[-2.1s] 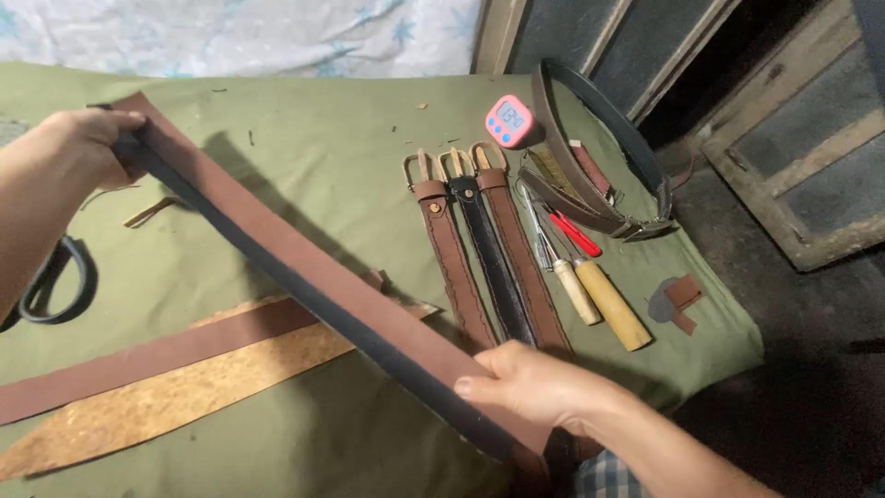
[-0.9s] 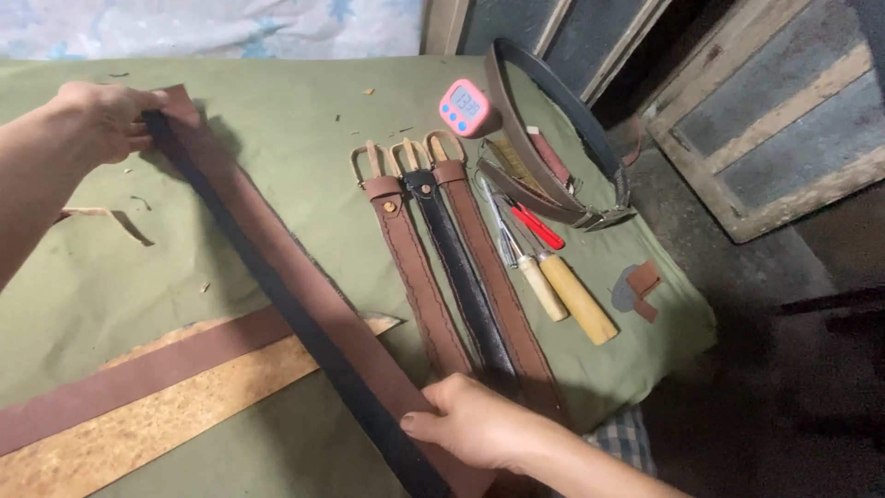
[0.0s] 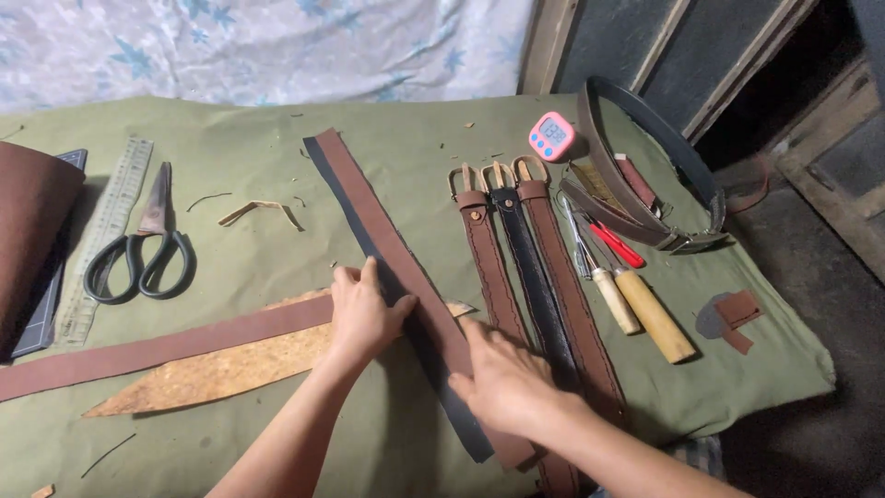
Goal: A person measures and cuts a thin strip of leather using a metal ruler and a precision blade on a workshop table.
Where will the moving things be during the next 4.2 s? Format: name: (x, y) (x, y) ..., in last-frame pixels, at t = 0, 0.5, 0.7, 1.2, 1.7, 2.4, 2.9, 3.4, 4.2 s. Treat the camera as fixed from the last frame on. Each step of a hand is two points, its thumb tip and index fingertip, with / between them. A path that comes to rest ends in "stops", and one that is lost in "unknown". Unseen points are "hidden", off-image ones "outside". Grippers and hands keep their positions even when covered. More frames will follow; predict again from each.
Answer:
thin bent tan leather scrap: (263, 205) (263, 205) (263, 205) (263, 205) (263, 205) (263, 205) (263, 205) (255, 198) (186, 169)
left hand: (412, 299)/(372, 262) (414, 299)/(373, 248) (414, 297)/(372, 246) (358, 228)/(337, 197) (363, 222)/(340, 194) (363, 222)/(338, 194) (299, 237)/(297, 224) (302, 251)/(290, 239) (230, 219)/(195, 218)
right hand: (452, 380)/(466, 317) (448, 390)/(459, 306) (448, 390)/(459, 303) (453, 313)/(451, 277) (445, 331)/(440, 279) (446, 330)/(441, 281) (446, 335)/(442, 287) (445, 340)/(442, 289) (444, 341)/(438, 282)

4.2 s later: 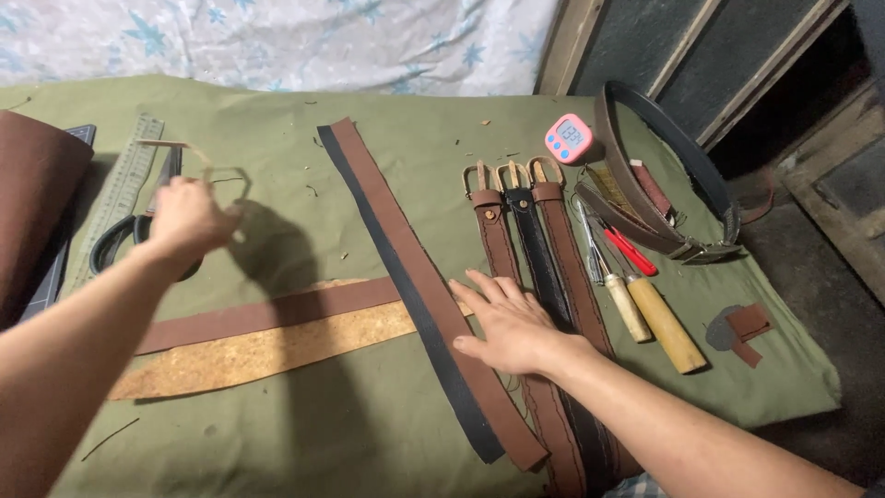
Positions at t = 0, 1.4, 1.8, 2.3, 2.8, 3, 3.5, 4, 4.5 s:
thin bent tan leather scrap: (198, 152) (198, 178) stops
left hand: (240, 206)/(204, 203) (379, 251)/(359, 247) (364, 216)/(363, 220) (357, 213)/(354, 224) (349, 198)/(344, 191) (355, 205)/(343, 188) (369, 233)/(365, 220) (439, 341)/(417, 336) (425, 331)/(417, 341)
right hand: (458, 342)/(452, 282) (456, 299)/(463, 280) (456, 289)/(457, 285) (454, 280)/(454, 284) (454, 284)/(453, 288) (456, 280)/(455, 289) (450, 289)/(451, 293) (478, 298)/(476, 296) (466, 360)/(484, 333)

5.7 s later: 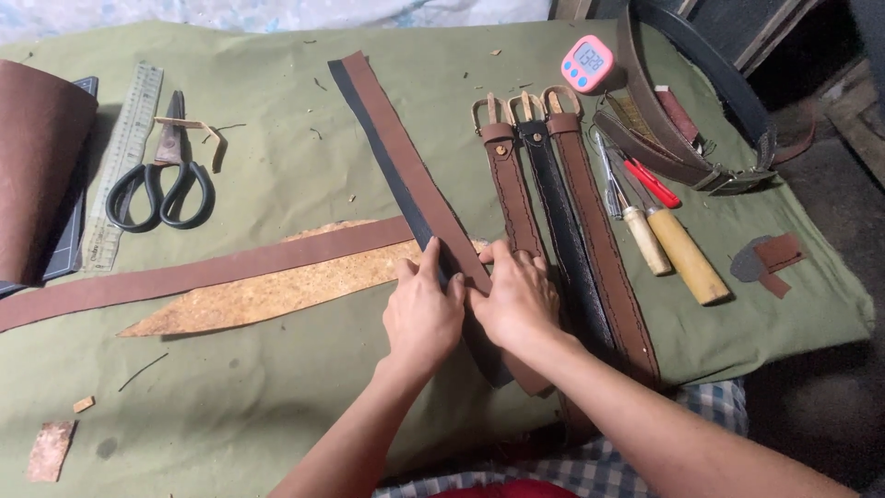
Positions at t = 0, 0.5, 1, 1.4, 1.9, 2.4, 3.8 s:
right hand: (472, 291)/(484, 262) (475, 285)/(482, 267) (487, 275)/(488, 275) (490, 276)/(486, 277) (485, 292)/(490, 288) (497, 289)/(496, 288) (499, 306)/(500, 305)

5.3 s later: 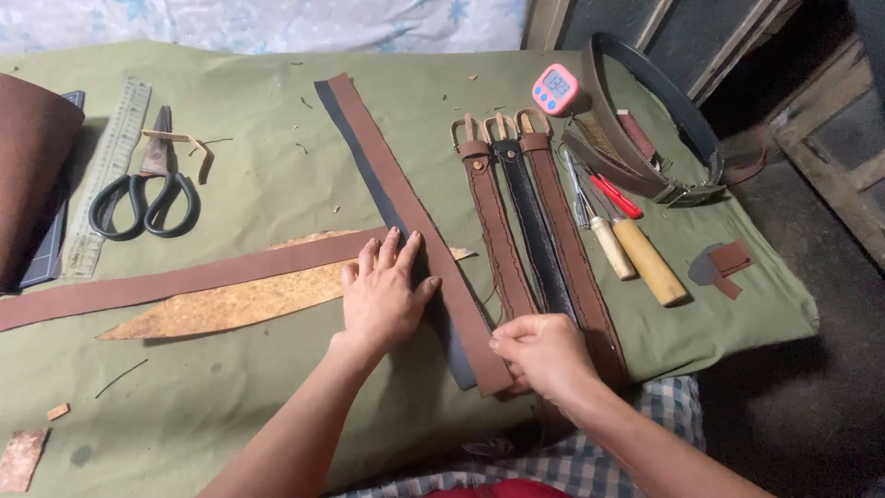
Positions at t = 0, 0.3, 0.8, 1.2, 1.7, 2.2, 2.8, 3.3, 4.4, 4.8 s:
paired brown and black leather strips: (412, 231) (412, 229) (412, 225) (412, 227) (414, 230) (442, 274) (436, 271) (431, 257) (426, 237) (424, 239)
left hand: (436, 280)/(416, 238) (436, 277)/(416, 235) (435, 277)/(416, 233) (436, 276)/(415, 233) (436, 269)/(419, 224) (416, 227)/(398, 187) (415, 222)/(397, 195) (399, 202)/(395, 193) (364, 118)/(371, 115) (355, 127)/(354, 105)
right hand: (499, 344)/(496, 339) (490, 349)/(495, 337) (495, 346)/(495, 337) (493, 349)/(495, 337) (499, 352)/(498, 339) (529, 422)/(534, 410) (516, 335)/(542, 362) (434, 256)/(426, 216) (479, 238)/(424, 208) (468, 236)/(425, 207)

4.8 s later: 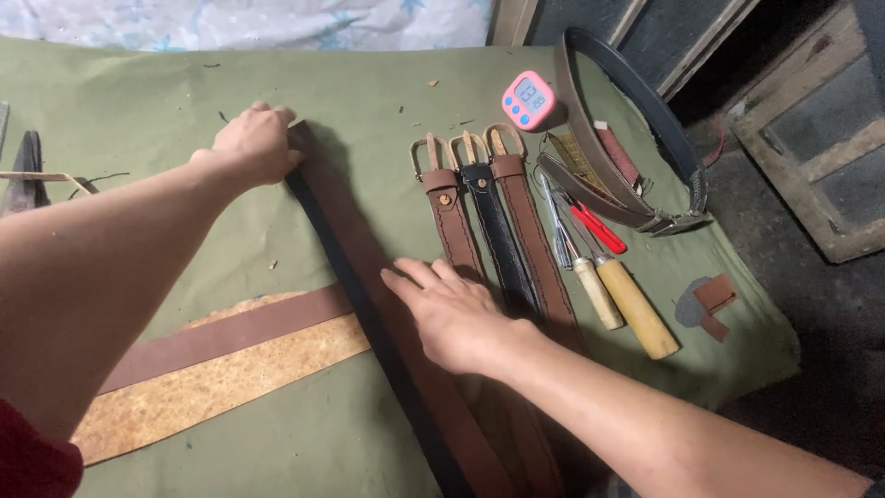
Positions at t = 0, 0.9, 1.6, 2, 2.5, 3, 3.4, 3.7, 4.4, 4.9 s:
paired brown and black leather strips: (389, 315) (389, 318) (388, 317) (388, 321) (388, 321) (388, 321) (392, 326) (395, 332) (399, 338) (402, 350)
left hand: (294, 156)/(291, 126) (310, 172)/(287, 143) (308, 172)/(286, 142) (318, 182)/(287, 138) (336, 213)/(296, 159) (336, 215)/(297, 159) (335, 212)/(297, 157) (338, 218)/(316, 186) (361, 263)/(336, 223) (347, 241)/(312, 193)
right hand: (444, 322)/(389, 277) (425, 321)/(390, 278) (425, 321)/(391, 276) (425, 324)/(392, 278) (425, 325)/(393, 278) (425, 325)/(392, 279) (430, 326)/(393, 280) (423, 327)/(392, 283) (426, 325)/(390, 276) (513, 309)/(486, 292)

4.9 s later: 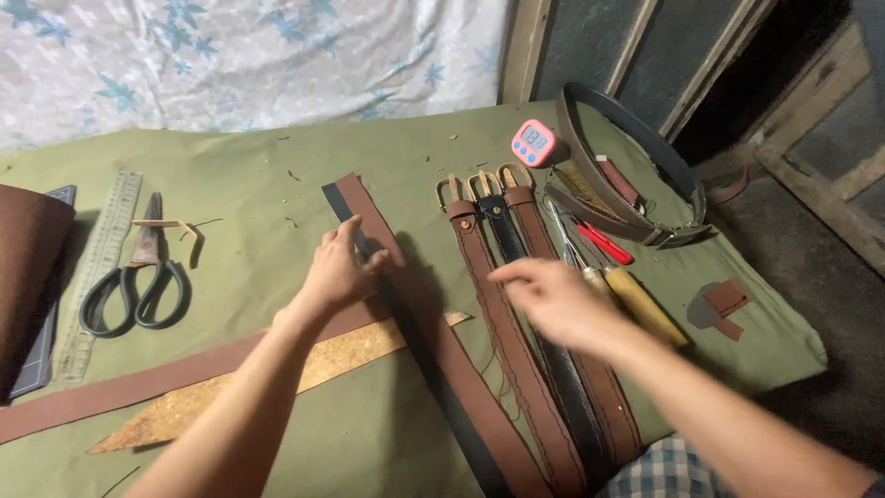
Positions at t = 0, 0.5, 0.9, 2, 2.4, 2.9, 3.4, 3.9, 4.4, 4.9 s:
slim silver metal tool: (566, 239) (566, 239) (566, 239) (574, 217) (566, 240) stops
awl with pale wooden handle: (593, 277) (593, 277) (593, 277) (593, 277) (593, 277) (599, 285) (618, 260) (584, 261) (587, 264) (579, 276)
left hand: (384, 255)/(357, 220) (389, 297)/(393, 290) (391, 311)/(397, 304) (381, 339)/(389, 332) (380, 343)/(385, 333) (387, 348)/(394, 338) (395, 346)/(401, 332) (385, 343)/(392, 333) (383, 347)/(389, 336) (375, 356)/(379, 347)
right hand: (515, 290)/(495, 281) (594, 250)/(590, 253) (633, 250)/(608, 256) (574, 222)/(579, 223) (601, 233)/(598, 234) (592, 302)/(607, 286) (612, 266)/(630, 244) (576, 276)/(588, 253) (587, 282)/(584, 255) (580, 290)/(581, 255)

